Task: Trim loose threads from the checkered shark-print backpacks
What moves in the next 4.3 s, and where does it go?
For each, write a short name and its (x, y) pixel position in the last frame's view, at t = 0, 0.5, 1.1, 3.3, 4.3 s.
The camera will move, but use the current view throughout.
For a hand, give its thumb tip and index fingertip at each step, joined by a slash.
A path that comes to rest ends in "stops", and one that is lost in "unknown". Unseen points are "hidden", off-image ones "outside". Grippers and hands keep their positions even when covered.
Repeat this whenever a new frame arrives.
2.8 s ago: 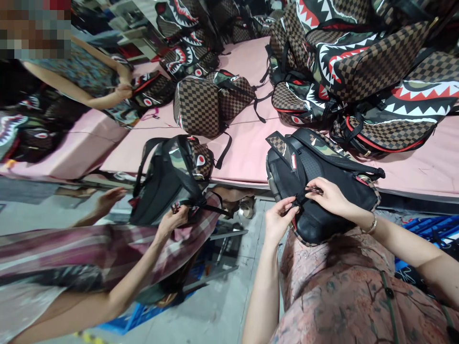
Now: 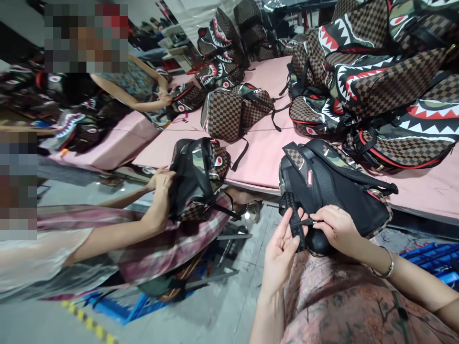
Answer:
checkered shark-print backpack with black back panel: (334, 194) (334, 194) (334, 191) (330, 203) (328, 206)
thread snips with red handle: (311, 223) (325, 216) (321, 216) (322, 202) (335, 192)
left hand: (301, 237)/(292, 209) (296, 238)/(292, 210) (312, 232)/(315, 240) (305, 189)/(306, 189) (303, 199)/(301, 191)
right hand: (317, 222)/(311, 223) (323, 216)/(318, 215) (325, 214)/(318, 212) (304, 186)/(310, 191) (319, 173)/(319, 176)

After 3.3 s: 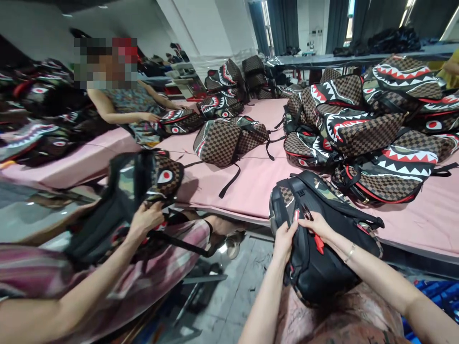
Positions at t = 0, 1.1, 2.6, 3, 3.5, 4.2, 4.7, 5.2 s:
checkered shark-print backpack with black back panel: (324, 237) (322, 240) (312, 238) (314, 240) (316, 242) (323, 240) stops
thread snips with red handle: (316, 236) (328, 225) (286, 224) (294, 218) (297, 229) (303, 234) (317, 247) (308, 252)
left hand: (300, 221)/(300, 221) (297, 233)/(295, 224) (285, 247)/(286, 230) (287, 238)/(277, 221) (281, 237)/(281, 239) (287, 235)/(288, 240) (283, 245)/(284, 249) (295, 268)/(297, 256)
right hand: (298, 218)/(304, 223) (313, 205)/(312, 208) (284, 227)/(284, 228) (293, 220)/(290, 219) (299, 230)/(297, 226) (301, 236)/(299, 232) (298, 234)/(304, 237) (290, 230)/(285, 233)

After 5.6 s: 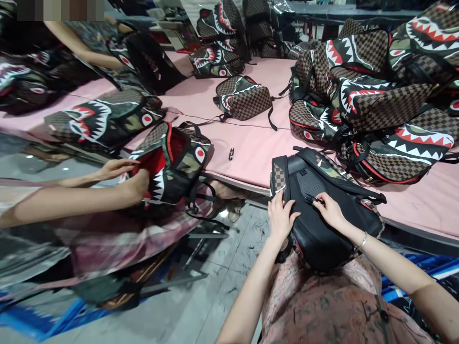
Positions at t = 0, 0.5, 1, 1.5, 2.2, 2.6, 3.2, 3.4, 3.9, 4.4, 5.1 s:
checkered shark-print backpack with black back panel: (324, 210) (323, 208) (323, 215) (320, 204) (307, 200) (307, 199) (310, 199) (309, 200) (319, 198) stops
thread snips with red handle: (316, 201) (303, 207) (359, 180) (390, 226) (338, 200) (334, 203) (343, 220) (339, 203) (355, 223) (351, 243) (352, 229)
left hand: (297, 210)/(294, 202) (288, 205)/(288, 206) (320, 253)/(323, 237) (289, 249)/(312, 233) (331, 215)/(326, 206) (331, 215)/(328, 206) (322, 207)/(320, 207) (317, 202)/(316, 203) (314, 204)/(322, 214) (336, 234)/(334, 231) (330, 227)/(328, 232)
right hand: (316, 202)/(316, 201) (301, 207)/(301, 206) (351, 183)/(352, 180) (376, 228)/(373, 225) (340, 202)/(339, 200) (333, 205)/(332, 203) (328, 207)/(328, 210) (337, 205)/(335, 201) (345, 210)/(341, 211) (340, 249)/(340, 247) (351, 231)/(353, 231)

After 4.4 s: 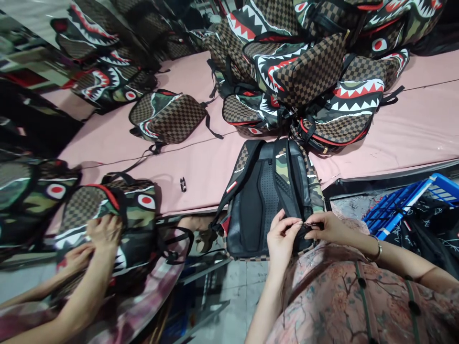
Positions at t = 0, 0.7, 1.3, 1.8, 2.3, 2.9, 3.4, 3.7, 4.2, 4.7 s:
thread snips with red handle: (314, 226) (310, 213) (308, 212) (318, 223) (310, 227) (305, 208) (307, 208) (305, 207) (309, 213) (306, 208)
left hand: (299, 224)/(298, 221) (290, 220)/(291, 225) (291, 219)/(288, 228) (264, 211)/(283, 214) (285, 202)/(284, 210) (285, 204)/(285, 207) (286, 204)/(286, 207) (286, 204)/(287, 206) (273, 200)/(275, 199) (279, 203)/(279, 201)
right hand: (303, 239)/(307, 233) (309, 216)/(312, 214) (305, 217)/(305, 212) (309, 236)/(303, 217) (309, 229)/(307, 226) (306, 208)/(304, 207) (306, 211)/(303, 207) (305, 209)/(305, 208) (303, 218)/(304, 216) (296, 213)/(299, 212)

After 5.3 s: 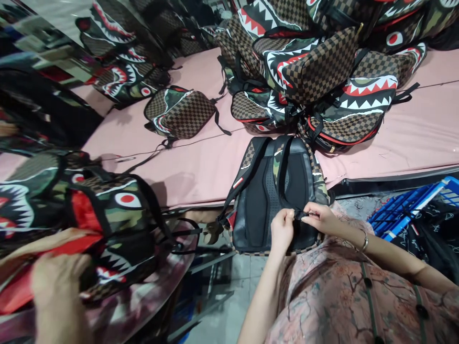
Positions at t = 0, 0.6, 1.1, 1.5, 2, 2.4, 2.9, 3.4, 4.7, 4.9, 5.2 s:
thread snips with red handle: (307, 215) (325, 202) (325, 210) (336, 200) (330, 212) (324, 211) (332, 205) (332, 215) (301, 211) (309, 209) (308, 209)
left hand: (296, 212)/(293, 219) (310, 216)/(307, 214) (315, 217)/(311, 215) (311, 214)/(308, 217) (307, 205)/(298, 218) unknown
right hand: (304, 219)/(307, 219) (323, 208)/(319, 203) (325, 214)/(322, 211) (330, 203)/(327, 201) (327, 215)/(323, 209) (325, 216)/(322, 210) (327, 207)/(323, 203) (321, 219)/(328, 221) (306, 212)/(305, 213) (309, 209)/(307, 211) (308, 209)/(305, 207)

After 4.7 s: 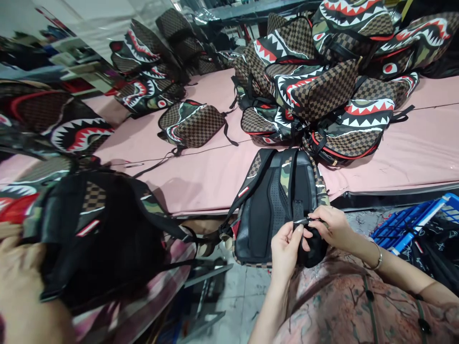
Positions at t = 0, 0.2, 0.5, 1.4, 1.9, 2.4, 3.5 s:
thread snips with red handle: (307, 221) (315, 219) (314, 219) (320, 202) (325, 207) (321, 216) (314, 214)
left hand: (305, 227)/(307, 228) (305, 226)/(309, 227) (305, 225)/(307, 229) (310, 228)/(308, 222) (302, 223)/(301, 218) (304, 224)/(303, 220) (306, 225)/(305, 220)
right hand: (312, 221)/(310, 223) (315, 219)/(313, 221) (314, 219)/(311, 217) (315, 206)/(314, 200) (329, 209)/(323, 206) (327, 215)/(323, 214) (322, 216)/(318, 214)

